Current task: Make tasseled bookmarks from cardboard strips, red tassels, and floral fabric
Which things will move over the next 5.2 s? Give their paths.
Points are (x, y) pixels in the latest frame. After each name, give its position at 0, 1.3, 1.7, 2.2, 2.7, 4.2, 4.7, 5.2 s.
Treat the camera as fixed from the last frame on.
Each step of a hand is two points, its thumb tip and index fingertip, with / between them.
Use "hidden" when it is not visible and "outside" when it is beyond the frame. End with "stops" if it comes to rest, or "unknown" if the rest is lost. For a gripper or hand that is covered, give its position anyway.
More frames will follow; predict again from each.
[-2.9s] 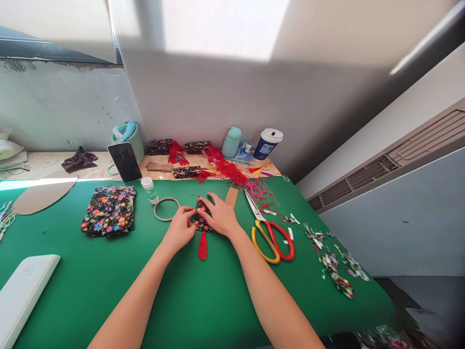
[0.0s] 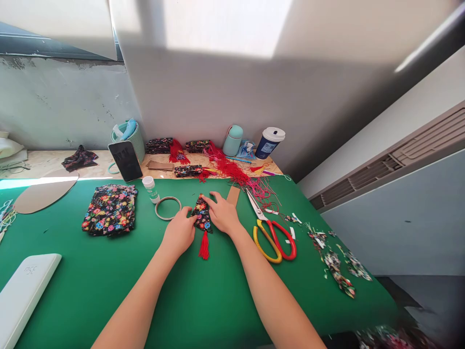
left hand: (191, 224)/(199, 219) (191, 221)/(196, 218) (192, 218)/(197, 222) (201, 218)/(198, 218) (207, 226)/(208, 219) (194, 215)/(197, 216) (202, 218)/(204, 202) (203, 222)/(204, 202)
right hand: (211, 207)/(203, 196) (206, 204)/(203, 195) (205, 204)/(201, 204) (211, 199)/(212, 198) (208, 203)/(213, 193) (209, 197)/(203, 191) (210, 202)/(204, 197) (211, 203)/(205, 197)

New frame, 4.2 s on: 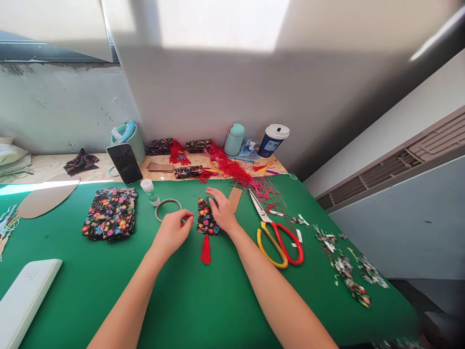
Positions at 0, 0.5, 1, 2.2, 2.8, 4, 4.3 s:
left hand: (193, 219)/(197, 219) (202, 221)/(205, 204) (204, 225)/(205, 204) (203, 221)/(203, 203) (199, 227)/(205, 226) stops
right hand: (210, 199)/(203, 193) (211, 204)/(204, 199) (211, 204)/(205, 199) (207, 207)/(205, 201) stops

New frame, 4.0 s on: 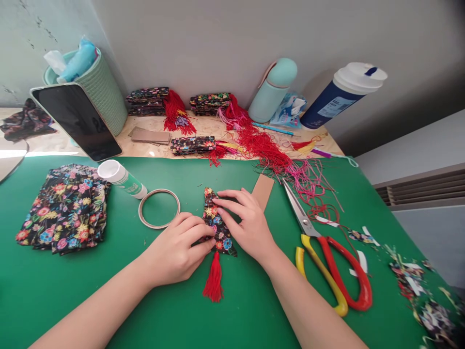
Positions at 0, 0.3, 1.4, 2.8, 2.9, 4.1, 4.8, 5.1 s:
small piece of black floral fabric: (217, 224) (217, 223) (217, 223) (216, 223) (216, 222) (215, 223) (250, 210) (353, 233)
left hand: (209, 245)/(217, 244) (210, 246)/(219, 244) (209, 246)/(218, 243) (208, 245)/(219, 241) (206, 244)/(219, 238) (197, 236)/(212, 227) (191, 237)/(210, 232) (82, 221)/(70, 203)
right hand: (221, 207)/(212, 202) (228, 205)/(213, 199) (226, 209)/(214, 191) (225, 207)/(213, 188) (225, 206)/(212, 188) (216, 211)/(215, 194) (267, 206)/(262, 205) (370, 219)/(354, 217)

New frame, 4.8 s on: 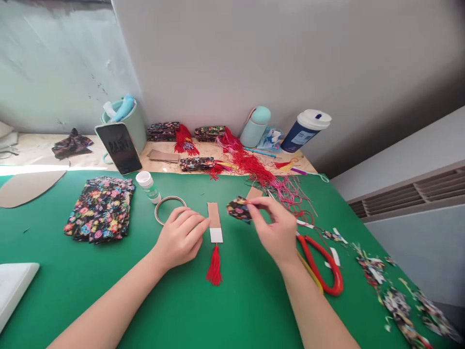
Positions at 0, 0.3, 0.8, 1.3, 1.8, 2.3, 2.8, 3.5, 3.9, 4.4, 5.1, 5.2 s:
small piece of black floral fabric: (240, 208) (320, 230) (332, 234) (329, 232) (279, 208) (212, 227) (218, 238) (217, 229) (217, 224) stops
left hand: (198, 229)/(212, 224) (121, 214)/(115, 201) (105, 211)/(105, 211) (70, 211)/(70, 206) (152, 219)/(150, 206) (213, 224)/(202, 212) (226, 246)/(221, 224) (221, 244)/(217, 206) (211, 232)/(215, 211) (204, 240)/(207, 237) (204, 240)/(205, 244) (205, 240)/(206, 244)
right hand: (252, 205)/(249, 205) (328, 217)/(320, 218) (348, 224)/(339, 226) (345, 222)/(335, 221) (283, 204)/(281, 197) (222, 215)/(222, 205) (223, 219)/(231, 201) (218, 223)/(215, 215) (218, 226)/(211, 212) (216, 229)/(208, 213) (217, 223)/(209, 210) (218, 222)/(210, 209)

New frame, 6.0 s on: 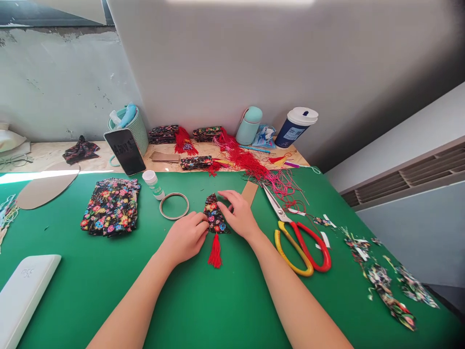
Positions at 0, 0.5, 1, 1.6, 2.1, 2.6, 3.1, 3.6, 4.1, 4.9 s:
small piece of black floral fabric: (215, 214) (215, 213) (213, 209) (206, 214) (213, 212) (213, 212) (217, 232) (210, 228) (224, 218) (228, 221)
left hand: (205, 230)/(209, 231) (205, 229)/(212, 229) (210, 216)/(203, 194) (208, 213)/(204, 197) (211, 225)/(203, 202) (203, 229)/(216, 227) (209, 218)/(203, 198) (207, 218)/(201, 206) (216, 223)/(212, 218) (214, 231)/(218, 230)
right hand: (218, 201)/(214, 194) (212, 193)/(212, 186) (222, 192)/(221, 187) (207, 217)/(206, 205) (212, 206)/(212, 200) (213, 204)/(210, 198) (213, 224)/(204, 202) (211, 234)/(203, 202) (220, 208)/(220, 186) (224, 219)/(217, 203)

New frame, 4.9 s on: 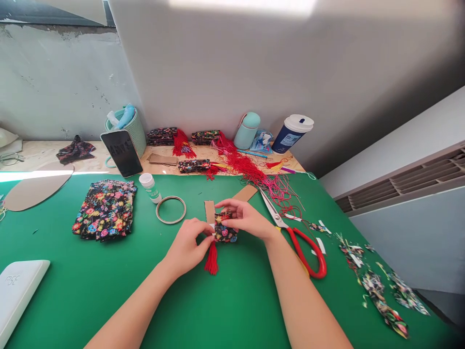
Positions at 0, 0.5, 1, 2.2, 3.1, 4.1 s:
small piece of black floral fabric: (225, 227) (216, 220) (215, 221) (214, 219) (213, 219) (211, 214)
left hand: (212, 236)/(215, 236) (202, 231)/(206, 230) (200, 232)/(205, 227) (208, 245)/(217, 232) (208, 246)/(218, 233) (213, 254)/(220, 236)
right hand: (221, 224)/(215, 208) (211, 215)/(208, 200) (210, 212)/(210, 197) (216, 212)/(206, 205) (215, 213)/(205, 204) (214, 217)/(204, 202)

